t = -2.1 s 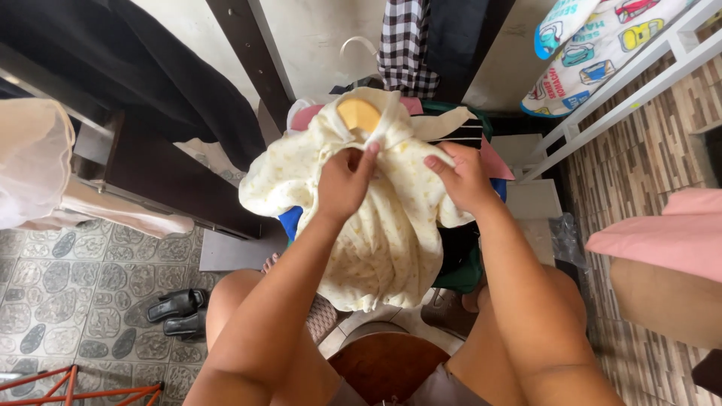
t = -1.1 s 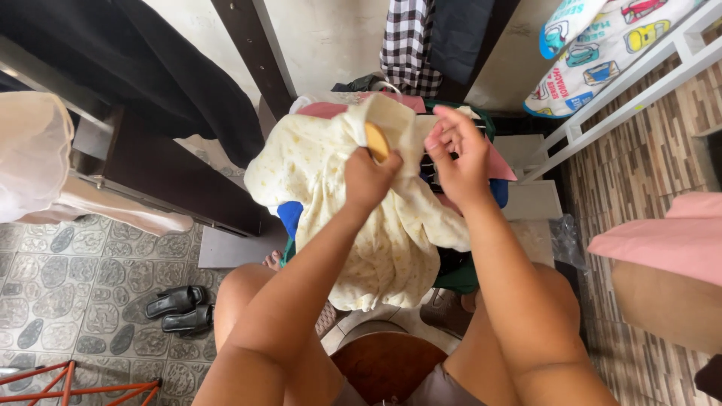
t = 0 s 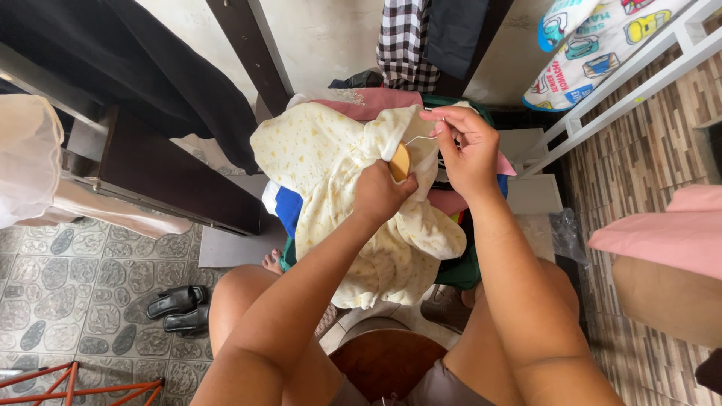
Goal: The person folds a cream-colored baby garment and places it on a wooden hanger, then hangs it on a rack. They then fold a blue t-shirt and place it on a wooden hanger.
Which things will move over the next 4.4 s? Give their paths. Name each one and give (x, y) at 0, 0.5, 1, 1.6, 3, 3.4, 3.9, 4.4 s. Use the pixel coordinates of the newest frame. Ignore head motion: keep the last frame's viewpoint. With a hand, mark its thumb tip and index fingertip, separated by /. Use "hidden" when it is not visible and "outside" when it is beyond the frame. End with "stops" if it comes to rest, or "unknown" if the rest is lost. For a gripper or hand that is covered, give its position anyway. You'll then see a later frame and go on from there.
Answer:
cream baby garment: (352, 205) (368, 189) (363, 198) (313, 126) outside outside outside outside
wooden hanger: (399, 162) (354, 98) (383, 83) outside outside hidden hidden hidden
blue hooded shirt with colorful print: (288, 209) (288, 209) (288, 209) (288, 209) (288, 209) (288, 209) (288, 209) (333, 188)
left hand: (416, 177)/(389, 178) (380, 115)/(366, 124) (307, 78)/(314, 99) outside outside outside (358, 219)/(333, 166) (353, 179)/(337, 155)
right hand: (437, 122)/(430, 111) (420, 174)/(420, 164) (415, 149)/(423, 153) (454, 2)/(459, 28) outside outside (388, 172)/(390, 141) (405, 189)/(397, 163)

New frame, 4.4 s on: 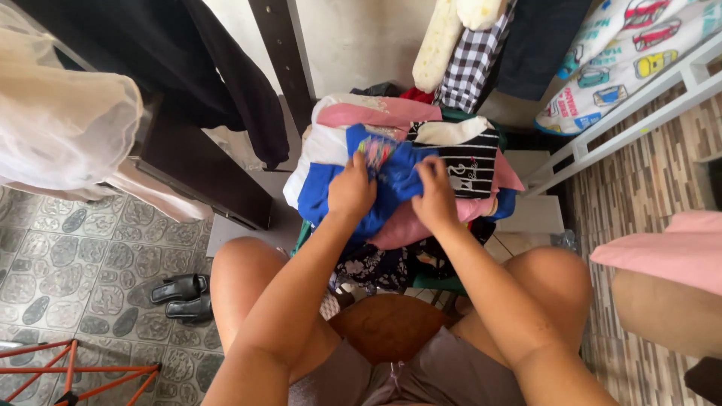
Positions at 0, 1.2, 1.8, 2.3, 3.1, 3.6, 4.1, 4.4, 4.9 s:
blue hooded shirt with colorful print: (372, 180) (399, 173) (393, 176) (396, 148) (396, 148) (400, 159) (406, 140) (414, 129) (403, 141)
left hand: (372, 181)/(359, 158) (368, 151)/(362, 170) (355, 153)/(351, 168) (329, 131)/(318, 142) (338, 115)/(333, 136) (336, 149)/(301, 134) (360, 134)/(337, 128) (354, 138)/(329, 104) (351, 156)/(349, 140)
right hand: (420, 195)/(414, 170) (431, 171)/(447, 168) (438, 178)/(446, 180) (482, 140)/(475, 149) (476, 130)/(451, 136) (467, 168)/(475, 153) (448, 149)/(447, 153) (475, 146)/(464, 133) (461, 150)/(459, 142)

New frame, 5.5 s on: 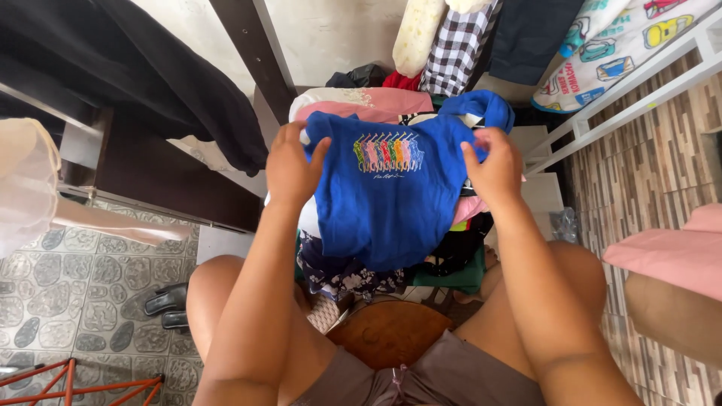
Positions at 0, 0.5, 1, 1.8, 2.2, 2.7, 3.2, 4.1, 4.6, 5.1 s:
blue hooded shirt with colorful print: (389, 180) (392, 171) (392, 199) (397, 213) (397, 214) (396, 199) (399, 204) (405, 196) stops
left hand: (329, 140)/(305, 127) (339, 137)/(313, 79) (347, 160)/(357, 128) (354, 180)/(358, 174) (345, 175)/(340, 171) (346, 157)/(342, 166) (394, 186)/(390, 183) (276, 157)/(280, 155) (252, 147)/(258, 146) (408, 190)/(389, 141)
right hand: (463, 145)/(475, 135) (468, 131)/(479, 123) (449, 145)/(452, 134) (447, 155)/(455, 169) (456, 155)/(457, 165) (451, 161)/(454, 150) (389, 194)/(381, 166) (421, 147)/(431, 146) (427, 144)/(432, 140) (437, 179)/(442, 176)

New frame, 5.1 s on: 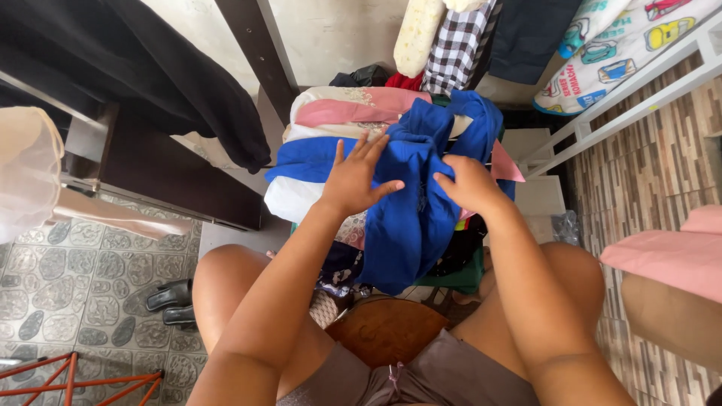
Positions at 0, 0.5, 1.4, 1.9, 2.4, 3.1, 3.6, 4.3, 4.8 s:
blue hooded shirt with colorful print: (404, 194) (403, 186) (404, 181) (419, 176) (410, 168) (378, 178) (389, 176) (389, 170) (388, 184)
left hand: (406, 186)/(388, 138) (303, 123)/(296, 111) (387, 143)/(385, 139) (365, 132)/(354, 103) (335, 135)/(338, 130) (358, 146)/(345, 157) (340, 144)/(339, 121) (334, 153)/(349, 96) (334, 153)/(330, 146)
right hand: (436, 177)/(441, 174) (471, 146)/(473, 152) (510, 161)/(519, 163) (549, 145)/(573, 134) (444, 122)/(453, 142) (440, 133)/(436, 141) (442, 133)/(444, 123) (454, 141)/(449, 131) (449, 166)/(453, 147)

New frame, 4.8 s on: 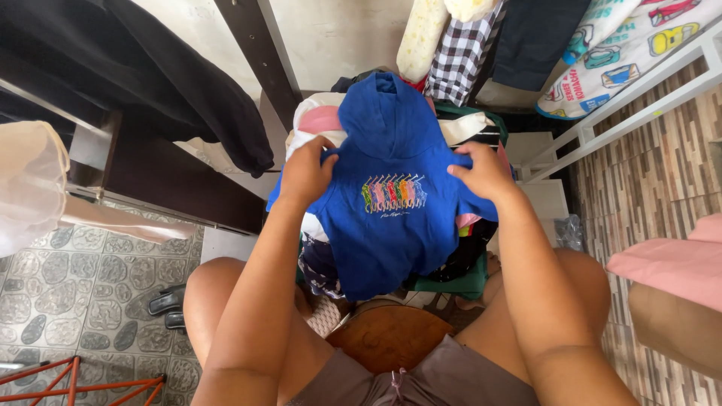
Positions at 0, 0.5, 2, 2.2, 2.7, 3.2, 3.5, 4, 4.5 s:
blue hooded shirt with colorful print: (393, 194) (392, 196) (373, 220) stops
wooden hanger: hidden hidden hidden hidden outside outside outside outside (440, 117)
left hand: (337, 159)/(333, 152) (321, 166)/(313, 161) (356, 185)/(334, 147) (361, 195)/(343, 158) (327, 116)/(289, 74) outside outside outside (389, 189)/(389, 164)
right hand: (452, 171)/(456, 153) (469, 165)/(476, 161) (432, 172)/(453, 140) (431, 175)/(451, 144) (390, 124)/(404, 93) outside outside outside (492, 162)/(497, 187)

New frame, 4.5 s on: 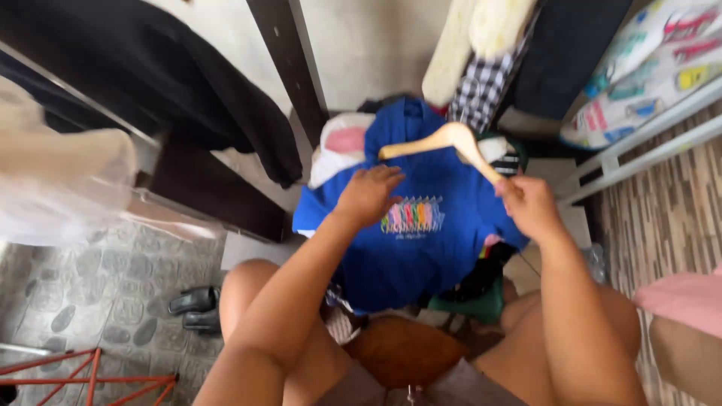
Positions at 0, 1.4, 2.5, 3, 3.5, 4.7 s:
blue hooded shirt with colorful print: (411, 217) (401, 189) (385, 186) (383, 175) stops
wooden hanger: (451, 138) (471, 133) (454, 143) (418, 161) (408, 169) (392, 161)
left hand: (401, 200)/(403, 178) (366, 169)/(362, 164) (364, 171)/(363, 167) (378, 162)/(374, 164) (379, 163)/(363, 173) (377, 149)/(357, 174)
right hand: (499, 181)/(503, 204) (507, 164)/(512, 157) (485, 170)/(490, 163) (436, 183)/(438, 172) (420, 185)/(423, 172) (444, 184)/(452, 180)

